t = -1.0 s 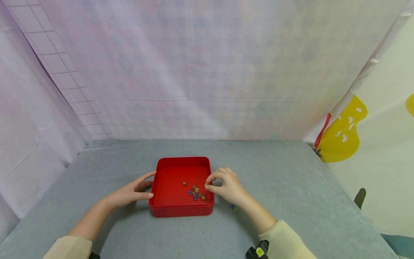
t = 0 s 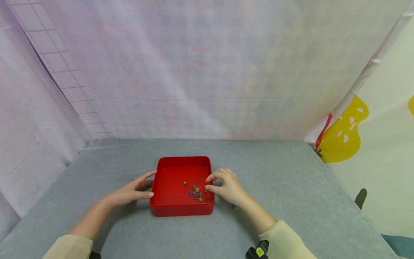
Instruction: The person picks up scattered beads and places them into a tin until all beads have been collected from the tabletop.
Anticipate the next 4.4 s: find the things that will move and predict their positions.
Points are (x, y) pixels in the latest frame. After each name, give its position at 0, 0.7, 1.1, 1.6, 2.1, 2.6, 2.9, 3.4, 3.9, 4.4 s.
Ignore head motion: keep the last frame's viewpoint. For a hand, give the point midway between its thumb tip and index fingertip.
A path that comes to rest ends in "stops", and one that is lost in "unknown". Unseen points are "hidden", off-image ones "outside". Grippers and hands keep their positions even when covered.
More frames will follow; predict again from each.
right hand: (212, 183) (215, 184) (220, 184) (225, 186) (230, 190) (236, 194) (238, 198) (239, 204) (241, 208) (242, 209)

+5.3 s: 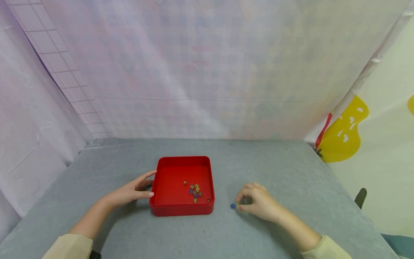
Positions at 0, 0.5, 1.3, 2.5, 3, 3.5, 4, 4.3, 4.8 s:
green glass bead: (237, 205) (233, 199) (223, 188) (209, 182) (207, 181) (205, 180) (205, 182) (202, 190) (202, 190)
right hand: (241, 204) (238, 198) (228, 187) (215, 182) stops

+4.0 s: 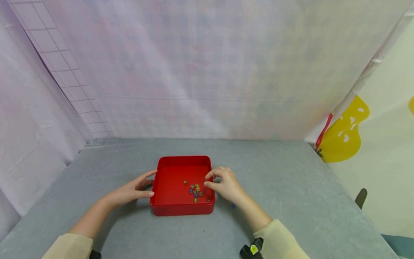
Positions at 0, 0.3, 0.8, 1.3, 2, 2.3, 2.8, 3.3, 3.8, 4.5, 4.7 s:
green glass bead: (206, 181) (202, 190) stops
right hand: (211, 180) (211, 180) (213, 181) (216, 181) (222, 185) (225, 187) (230, 190) (234, 196) (236, 202) (238, 205) (239, 205)

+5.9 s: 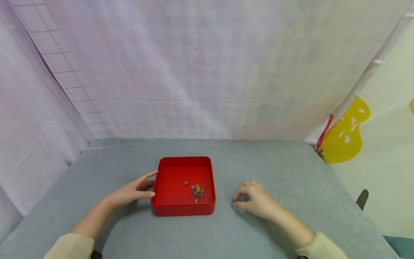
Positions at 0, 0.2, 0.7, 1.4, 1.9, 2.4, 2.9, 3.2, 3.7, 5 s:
blue glass bead: (234, 201) (234, 196) (231, 189) (223, 182) (216, 178) (211, 177) (208, 176) (208, 176) (206, 175) (201, 187)
right hand: (239, 201) (239, 197) (235, 189) (228, 183) (221, 178) (216, 177) (214, 176) (213, 176) (211, 176) (218, 176)

